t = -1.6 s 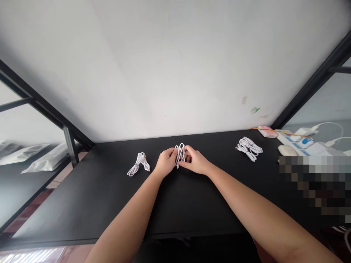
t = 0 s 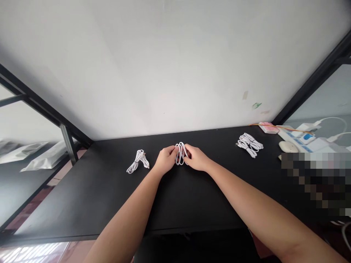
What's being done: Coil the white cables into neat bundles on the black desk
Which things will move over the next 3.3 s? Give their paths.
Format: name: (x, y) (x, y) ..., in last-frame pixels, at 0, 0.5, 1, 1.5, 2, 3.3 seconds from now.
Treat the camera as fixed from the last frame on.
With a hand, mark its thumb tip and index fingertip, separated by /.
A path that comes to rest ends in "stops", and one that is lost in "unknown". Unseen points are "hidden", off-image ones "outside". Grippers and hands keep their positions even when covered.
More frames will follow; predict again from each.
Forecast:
white cable: (180, 153) (181, 153) (181, 154) (181, 156) (181, 156) (181, 145)
left hand: (179, 147)/(180, 155) (179, 147)/(180, 156) (180, 148)/(180, 156) (180, 148)/(180, 156) (180, 149)/(180, 157) (166, 139)/(172, 141)
right hand: (186, 159)/(185, 156) (185, 158)/(186, 156) (185, 159)/(185, 156) (183, 159)/(185, 157) (182, 159)/(185, 158) (191, 141)/(191, 140)

